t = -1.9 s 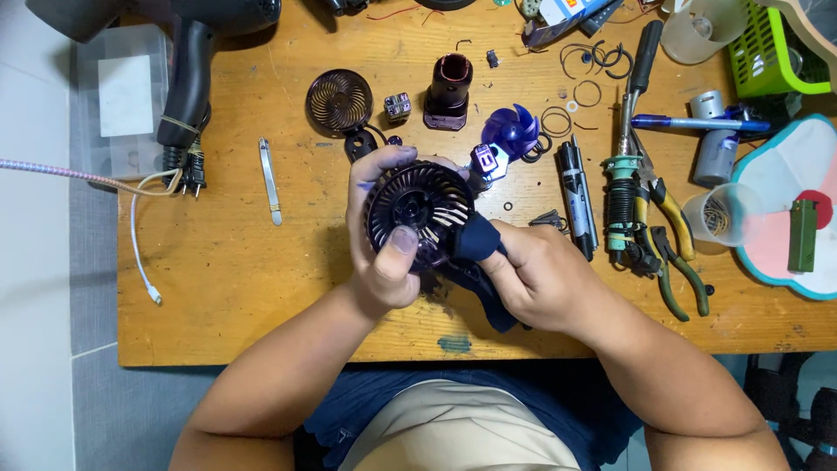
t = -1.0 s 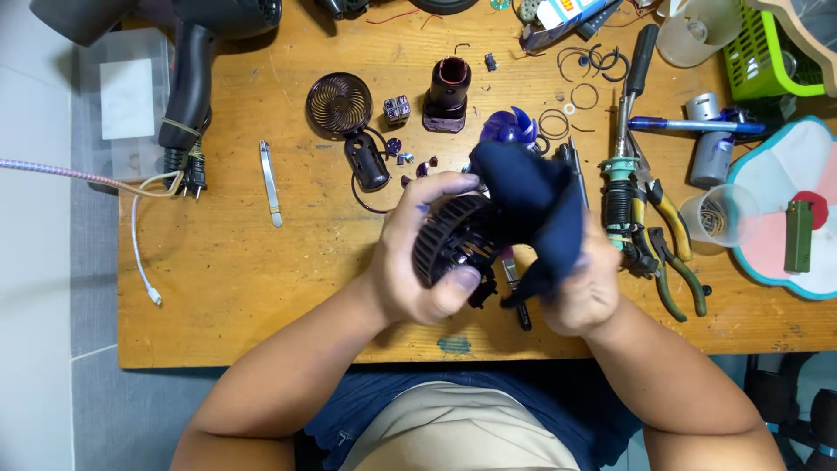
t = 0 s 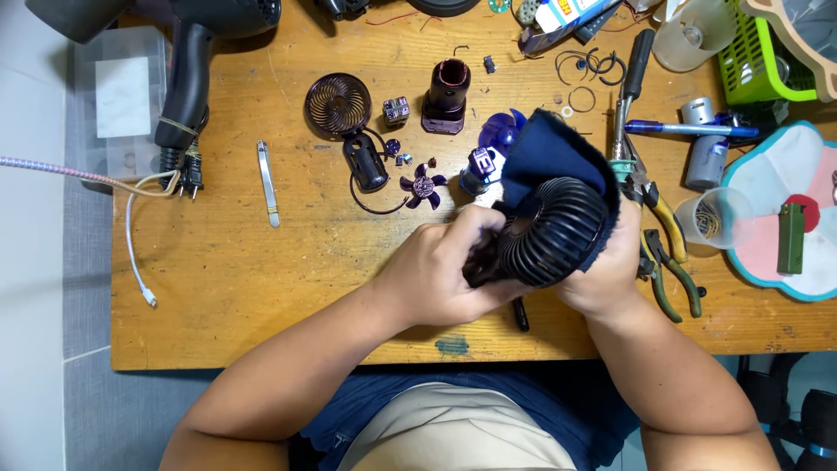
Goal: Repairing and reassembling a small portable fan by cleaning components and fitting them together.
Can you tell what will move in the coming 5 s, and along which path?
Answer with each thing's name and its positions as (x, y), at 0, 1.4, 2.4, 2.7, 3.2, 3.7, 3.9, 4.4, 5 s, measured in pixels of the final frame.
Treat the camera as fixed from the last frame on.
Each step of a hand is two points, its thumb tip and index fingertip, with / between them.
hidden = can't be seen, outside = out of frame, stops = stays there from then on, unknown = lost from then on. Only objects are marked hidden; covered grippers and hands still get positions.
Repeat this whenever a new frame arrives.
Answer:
dark purple fan housing with grille and handle: (543, 235) (546, 247) (541, 248) (545, 253) (545, 253) (545, 247) (541, 243) (536, 237) (525, 252)
navy blue cleaning cloth: (556, 160) (564, 174) (590, 178) (589, 194) (592, 204) (597, 212) (612, 218) (604, 219) (581, 248)
left hand: (520, 285)/(500, 228) (505, 289)/(494, 239) (506, 297)/(490, 249) (507, 297)/(491, 249) (508, 295)/(492, 250) (512, 287)/(493, 246) (509, 287)/(490, 246) (509, 283)/(476, 252) (506, 289)/(504, 288)
right hand: (537, 224)/(553, 182) (550, 208)/(561, 187) (550, 209)/(557, 212) (532, 212)/(547, 209) (538, 211)/(555, 195) (542, 212)/(563, 196) (562, 202)/(586, 194) (555, 199)/(578, 201) (541, 234)/(560, 185)

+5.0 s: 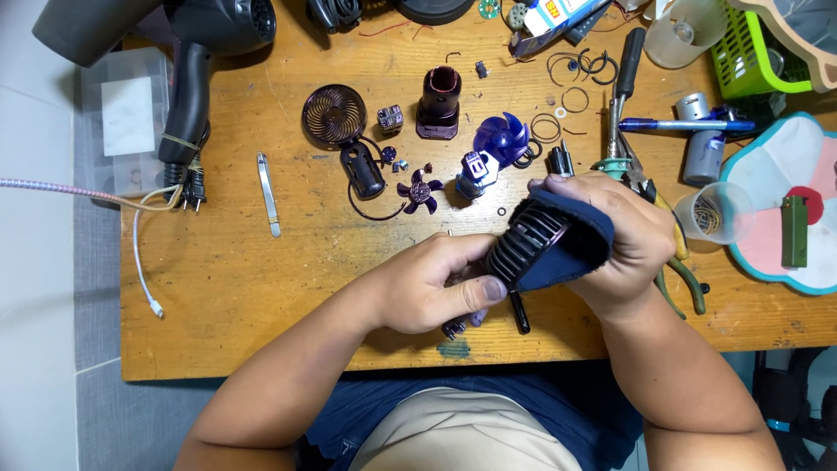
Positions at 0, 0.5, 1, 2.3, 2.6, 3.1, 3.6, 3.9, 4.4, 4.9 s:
dark purple fan housing with grille and handle: (521, 251) (502, 269) (502, 260) (494, 255) (484, 253) (497, 252) (477, 238) (478, 236) (479, 225) (482, 221)
navy blue cleaning cloth: (575, 246) (552, 240) (542, 230) (525, 238) (521, 239) (528, 242) (510, 247) (512, 250) (513, 250) (515, 237)
left hand: (502, 289)/(502, 288) (475, 233)/(485, 247) (511, 278)/(514, 205) (508, 294)/(507, 200) (505, 302)/(497, 195) (503, 323)/(500, 211) (506, 318)/(485, 217) (509, 318)/(490, 209) (498, 300)/(487, 215) (502, 289)/(484, 204)
right hand: (535, 234)/(553, 184) (511, 224)/(524, 194) (499, 210)/(502, 203) (491, 226)/(489, 218) (494, 226)/(489, 221) (478, 239)/(482, 230) (474, 236)/(506, 257) (480, 237)/(484, 238) (494, 226)/(483, 231) (508, 205)/(509, 198)

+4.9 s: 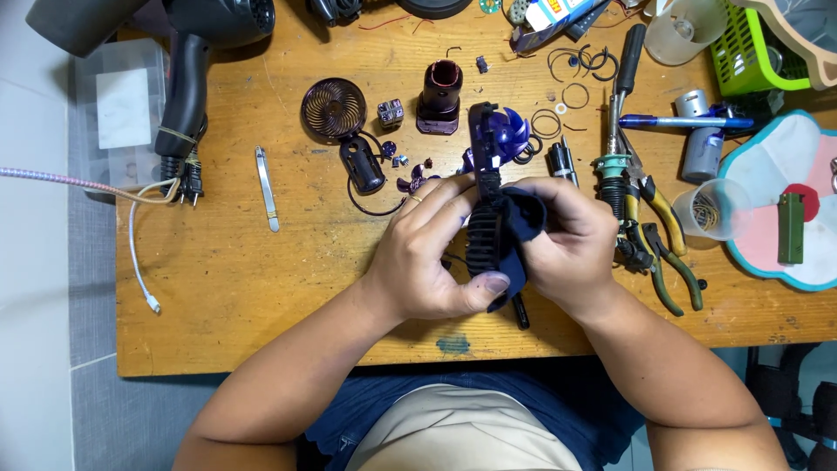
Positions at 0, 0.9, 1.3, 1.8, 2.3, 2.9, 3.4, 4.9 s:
dark purple fan housing with grille and handle: (485, 216) (490, 223) (493, 226) (500, 237) (501, 230) (494, 216) (496, 221) (499, 232)
navy blue cleaning cloth: (518, 233) (526, 228) (527, 230) (535, 237) (545, 232) (528, 233) (527, 249) (556, 204)
left hand: (506, 284)/(487, 199) (508, 294)/(486, 204) (512, 300)/(491, 209) (521, 305)/(493, 207) (511, 313)/(493, 204) (512, 291)/(489, 188) (509, 281)/(483, 185) (518, 266)/(490, 189)
right hand: (510, 200)/(512, 194) (511, 209)/(505, 201) (503, 209)/(508, 210) (494, 220)/(514, 210) (515, 215)/(517, 212) (504, 237)/(518, 238) (499, 233)/(508, 238) (546, 205)/(585, 188)

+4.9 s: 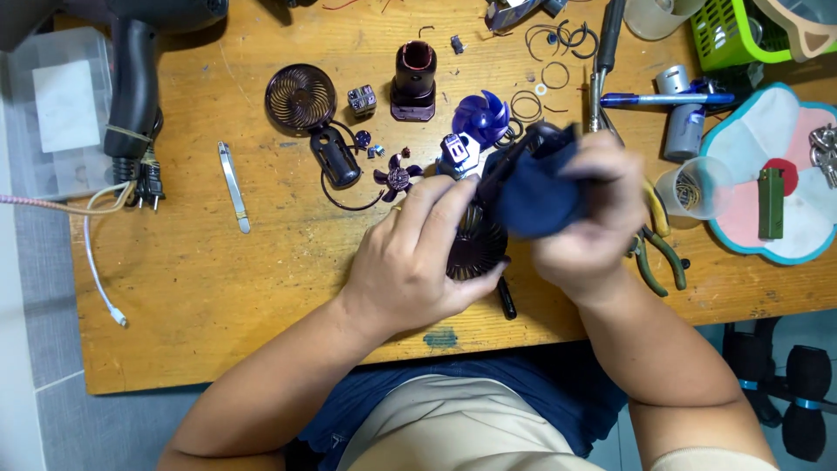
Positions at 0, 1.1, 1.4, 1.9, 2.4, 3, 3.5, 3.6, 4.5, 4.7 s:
dark purple fan housing with grille and handle: (481, 225) (496, 249) (401, 220) (385, 181) (313, 143) (371, 143) (417, 219) (425, 251) (409, 242) (406, 226)
navy blue cleaning cloth: (539, 194) (557, 154) (587, 207) (517, 249) stops
black and silver marker: (548, 161) (548, 161) (548, 161) (535, 201) (555, 154) (473, 151) (521, 117) (510, 123) (478, 175) (486, 198)
black marker cap: (540, 141) (540, 141) (540, 141) (540, 146) (567, 113) (481, 142) (572, 87) (592, 83) (497, 179) (486, 196)
left hand: (503, 260)/(470, 181) (483, 279)/(494, 228) (429, 283)/(362, 189) (414, 226)/(364, 149) (281, 114)/(353, 114) (345, 135)/(362, 101) (426, 239)/(438, 218) (427, 278)/(460, 235) (404, 253)/(432, 233) (407, 229)/(436, 188)
right hand: (529, 196)/(569, 176) (640, 142)/(602, 153) (625, 163)/(641, 172) (566, 181)/(567, 166) (567, 140)/(577, 101) (456, 181)/(455, 125) (556, 108)/(553, 77) (583, 97)/(568, 80) (493, 196)/(517, 173) (473, 226)/(516, 193)

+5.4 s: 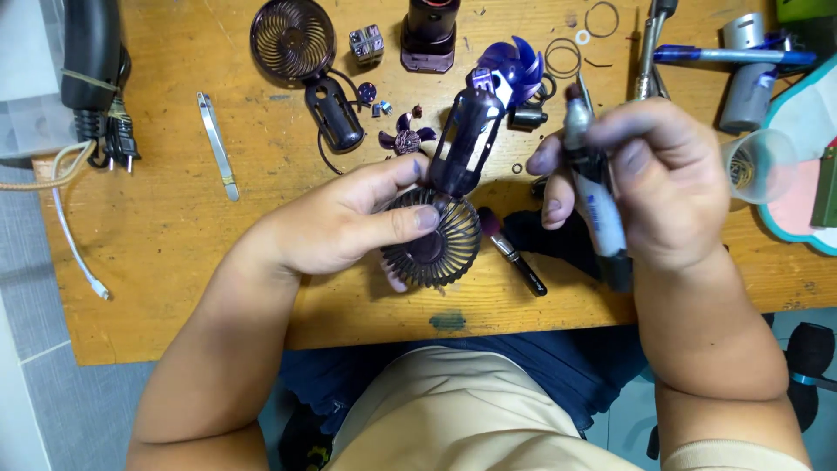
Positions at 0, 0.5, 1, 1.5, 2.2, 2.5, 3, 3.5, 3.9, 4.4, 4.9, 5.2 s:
dark purple fan housing with grille and handle: (442, 209) (445, 203) (456, 196) (452, 202) (452, 204) (451, 203) (453, 203) stops
black and silver marker: (598, 194) (654, 218) (641, 259) (626, 250) (618, 259) (622, 261) (614, 261) (596, 269) (592, 267) (585, 263) (586, 263) (608, 261)
left hand: (432, 218)/(458, 196) (432, 216)/(463, 188) (431, 207)/(454, 171) (421, 195)/(454, 177) (422, 196)/(464, 182) stops
right hand: (627, 159)/(598, 138) (591, 205)/(614, 154) (573, 251)/(575, 195) (553, 238)/(579, 196) (540, 250)/(566, 205) (545, 250)/(579, 205) (539, 245)/(574, 201) (523, 256)/(553, 214) (521, 251)/(555, 212) (513, 245)/(537, 210) (514, 245)/(535, 208) (535, 243)/(565, 208)

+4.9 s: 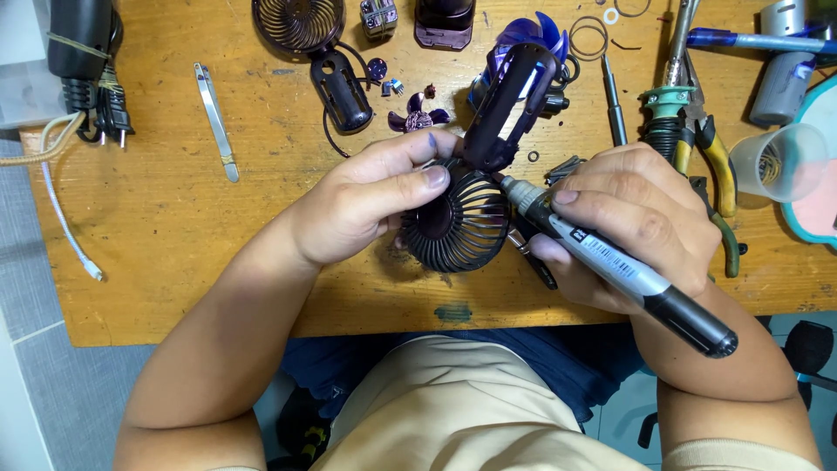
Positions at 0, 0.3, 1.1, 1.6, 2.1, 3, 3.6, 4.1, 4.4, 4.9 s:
dark purple fan housing with grille and handle: (471, 184) (472, 187) (468, 199) (469, 202) (472, 199) (470, 203) (468, 206) (463, 206) (454, 209) (452, 214)
black and silver marker: (615, 264) (639, 263) (675, 261) (651, 269) (652, 274) (672, 276) (690, 265) (674, 271) (673, 284) (701, 274)
left hand: (442, 177)/(474, 170) (442, 180)/(480, 168) (457, 264)/(479, 191) (457, 259)/(474, 191) (467, 261)/(467, 193) (464, 264)/(473, 199) (460, 266)/(472, 201) (452, 264)/(463, 198) (441, 272)/(450, 195) (439, 274)/(445, 202)
right hand: (535, 241)/(559, 202) (556, 239)/(591, 203) (587, 245)/(619, 195) (568, 246)/(595, 199) (569, 246)/(598, 205) (586, 251)/(623, 210) (601, 229)/(641, 188) (582, 238)/(626, 193) (581, 257)/(617, 213) (610, 241)/(656, 198)

